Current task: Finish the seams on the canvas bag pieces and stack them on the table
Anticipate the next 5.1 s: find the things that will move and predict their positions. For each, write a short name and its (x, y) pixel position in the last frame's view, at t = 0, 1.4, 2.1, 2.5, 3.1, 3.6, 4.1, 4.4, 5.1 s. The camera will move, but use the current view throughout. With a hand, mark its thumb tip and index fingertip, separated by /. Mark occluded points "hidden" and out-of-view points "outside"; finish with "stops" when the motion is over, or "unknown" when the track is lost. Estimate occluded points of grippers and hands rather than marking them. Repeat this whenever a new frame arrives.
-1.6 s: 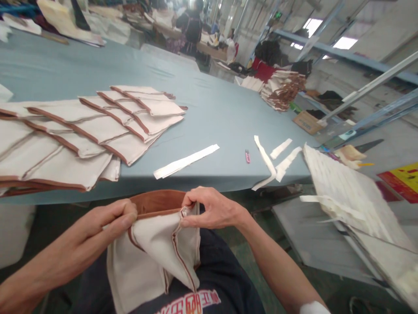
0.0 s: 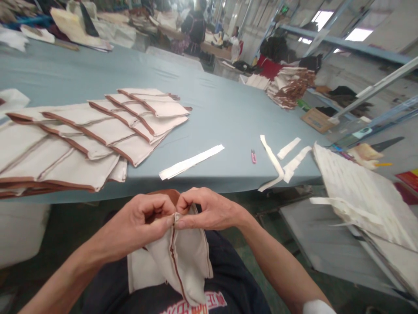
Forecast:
cream canvas bag piece with brown trim: (173, 253) (174, 251) (176, 250) (178, 247) (186, 242) (190, 244) (195, 257) (180, 251) (178, 252)
left hand: (174, 217)/(163, 231) (171, 217)/(166, 230) (169, 212)/(164, 223) (172, 206)/(168, 223) (166, 213)/(181, 221) (160, 226)/(182, 213) (174, 230)/(189, 204) (153, 209)/(170, 220) (186, 209)/(156, 231)
right hand: (168, 232)/(183, 220) (176, 217)/(182, 219) (179, 219)/(186, 212) (176, 217)/(175, 220) (183, 219)/(194, 218) (174, 213)/(185, 228) (180, 198)/(181, 218) (177, 219)/(201, 221) (164, 227)/(182, 226)

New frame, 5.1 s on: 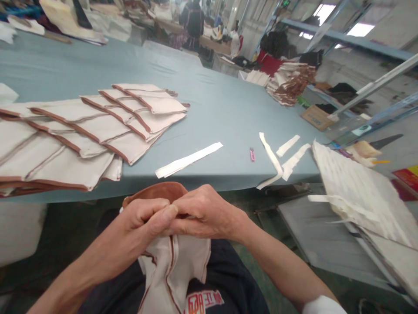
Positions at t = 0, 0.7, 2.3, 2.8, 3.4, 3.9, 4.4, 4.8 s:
cream canvas bag piece with brown trim: (173, 253) (176, 252) (178, 249) (179, 237) (176, 244) (169, 249) stops
left hand: (181, 210)/(150, 233) (168, 201)/(152, 221) (157, 214)/(148, 225) (168, 203)/(168, 216) (168, 200)/(152, 222) (160, 204)/(148, 230) (164, 204)/(150, 230) (167, 206)/(154, 230)
right hand: (158, 228)/(178, 226) (174, 214)/(178, 220) (165, 223)/(188, 212) (166, 204)/(182, 202) (165, 214)/(175, 212) (160, 222)/(170, 217) (168, 218)/(172, 214) (163, 218)/(173, 213)

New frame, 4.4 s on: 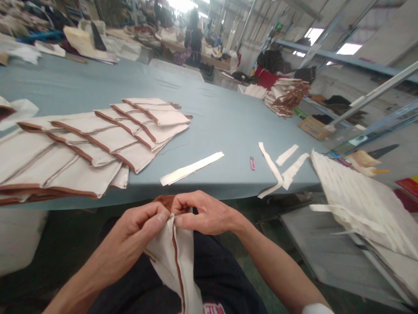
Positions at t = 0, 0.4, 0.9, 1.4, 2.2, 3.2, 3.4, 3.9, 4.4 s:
cream canvas bag piece with brown trim: (175, 255) (175, 254) (176, 257) (174, 259) (172, 263) (174, 266) (174, 264) (170, 268) (168, 264)
left hand: (171, 211)/(156, 237) (174, 212)/(160, 237) (176, 220)/(168, 237) (170, 220)/(160, 243) (169, 211)/(158, 237) (172, 225)/(163, 240) (171, 222)/(161, 239) (173, 216)/(151, 236) (165, 219)/(152, 239)
right hand: (174, 225)/(177, 221) (169, 224)/(178, 220) (171, 224)/(179, 223) (170, 228)/(180, 227) (166, 229)/(175, 228) (168, 225)/(178, 226) (168, 224)/(178, 226) (163, 229)/(177, 229) (162, 229)/(176, 230)

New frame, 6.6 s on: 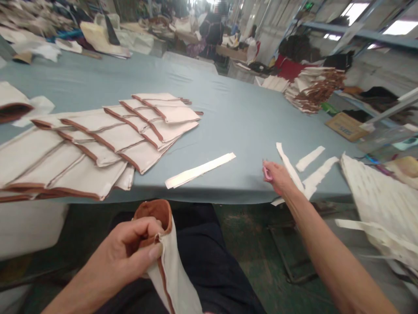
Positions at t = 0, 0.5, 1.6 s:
cream canvas bag piece with brown trim: (167, 259) (159, 278) (156, 286)
pink thread snips: (266, 173) (149, 293) (143, 313)
left hand: (172, 244)/(152, 256) (165, 246)/(144, 266) (165, 253)/(151, 273)
right hand: (256, 159)/(256, 166) (163, 267)/(173, 277) (165, 261)/(176, 276)

